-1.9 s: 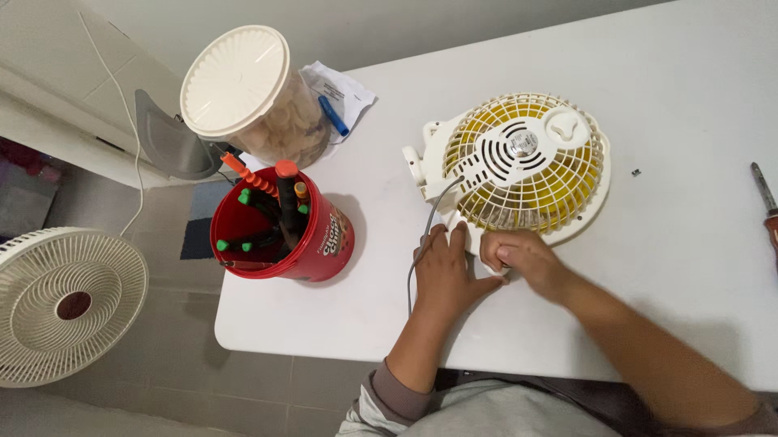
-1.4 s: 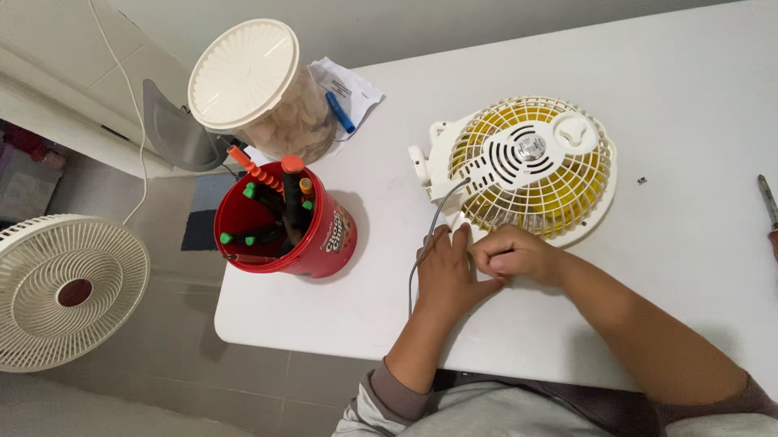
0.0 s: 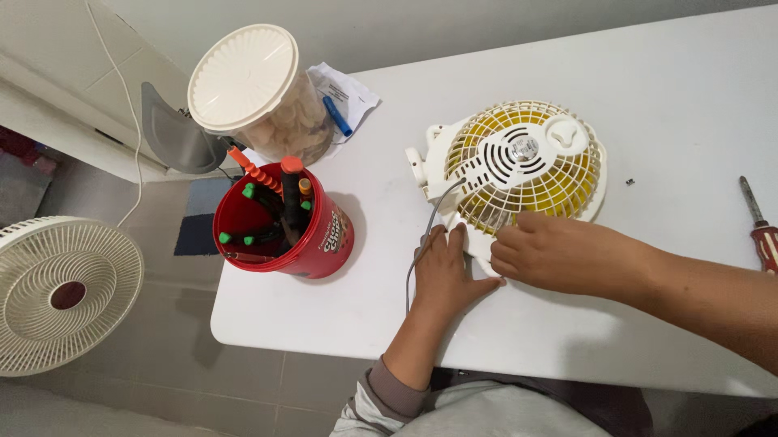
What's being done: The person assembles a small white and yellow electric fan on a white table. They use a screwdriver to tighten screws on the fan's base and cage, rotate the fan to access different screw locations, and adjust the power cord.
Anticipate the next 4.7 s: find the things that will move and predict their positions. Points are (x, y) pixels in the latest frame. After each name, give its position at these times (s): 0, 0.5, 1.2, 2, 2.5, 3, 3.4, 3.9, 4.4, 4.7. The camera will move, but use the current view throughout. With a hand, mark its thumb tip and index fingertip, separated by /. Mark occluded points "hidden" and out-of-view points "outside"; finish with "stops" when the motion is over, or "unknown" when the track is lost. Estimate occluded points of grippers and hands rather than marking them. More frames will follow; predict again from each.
right hand: (525, 261)/(516, 252) (512, 275)/(521, 260) (519, 267)/(522, 260) (520, 272)/(524, 264) (525, 262)/(530, 255) (517, 269)/(518, 271) (517, 260)/(512, 252) (513, 270)/(515, 269) (517, 263)/(520, 254) (512, 271)/(516, 271)

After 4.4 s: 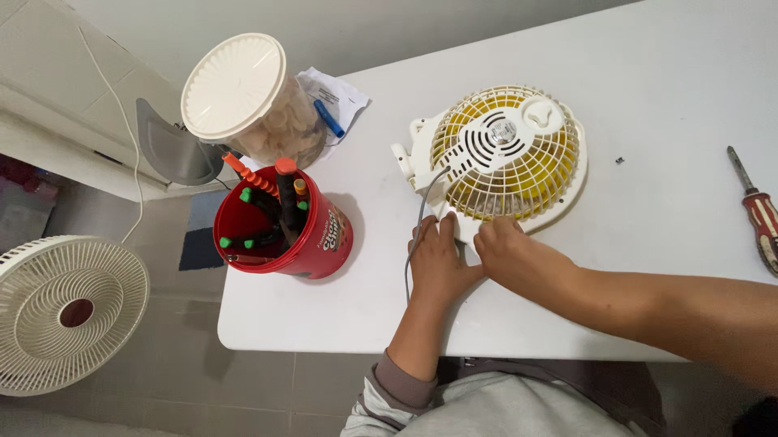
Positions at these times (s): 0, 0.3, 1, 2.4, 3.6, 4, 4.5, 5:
black and yellow screwdriver: hidden hidden hidden (617, 163) (563, 181) (559, 200) stops
left hand: (493, 265)/(450, 214) (491, 264)/(449, 214) (487, 260)/(449, 212) (480, 254)/(439, 208) (530, 238)/(540, 160) (529, 234)/(523, 155) stops
right hand: (512, 250)/(515, 241) (508, 259)/(512, 259) (503, 257)/(508, 253) (606, 169)/(613, 136) (552, 202)/(545, 176) (554, 207)/(565, 185) (546, 211)/(571, 193) (563, 209)/(585, 195)

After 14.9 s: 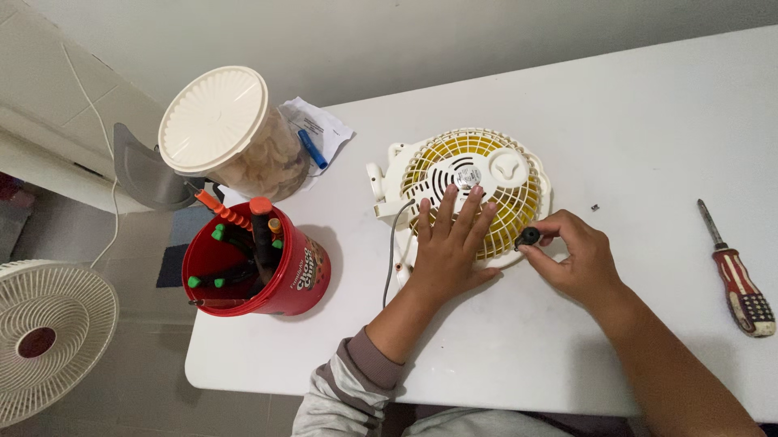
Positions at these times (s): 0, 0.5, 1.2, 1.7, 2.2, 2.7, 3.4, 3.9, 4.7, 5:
right hand: (521, 248)/(533, 229) (522, 245)/(539, 231) (522, 246)/(539, 236) (520, 246)/(539, 232) (565, 242)/(539, 228) (540, 240)/(548, 229) (532, 247)/(538, 249) (531, 237)/(537, 239) (534, 242)/(542, 236) (531, 246)/(536, 246)

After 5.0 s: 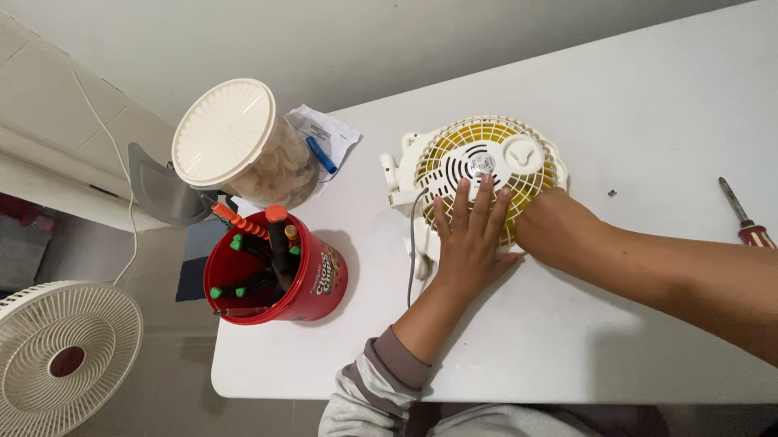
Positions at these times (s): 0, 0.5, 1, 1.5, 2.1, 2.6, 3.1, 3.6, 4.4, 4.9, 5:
small white and yellow fan: (483, 185) (483, 183) (482, 182) (488, 191) (488, 191) (488, 191) (483, 189) (475, 199) (473, 227) (463, 224) (461, 224)
black and yellow screwdriver: hidden hidden (574, 236) (570, 278) (591, 280) (597, 283) (647, 248) (572, 249) (579, 232) (567, 196) (577, 201)
left hand: (521, 260)/(506, 191) (517, 259)/(504, 188) (521, 256)/(516, 230) (519, 296)/(509, 299) (519, 289)/(507, 296) (516, 297)/(510, 299) (415, 211)/(393, 184) (495, 312)/(446, 259) (443, 243)/(403, 192) (444, 265)/(393, 208) (439, 265)/(391, 208)
right hand: (550, 236)/(556, 234) (542, 226)/(556, 222) (561, 254)/(563, 224) (568, 295)/(558, 269) (599, 296)/(590, 268) (602, 302)/(602, 273) (660, 240)/(628, 254) (544, 263)/(546, 234) (546, 257)/(552, 228) (538, 207)/(548, 190) (550, 204)/(562, 191)

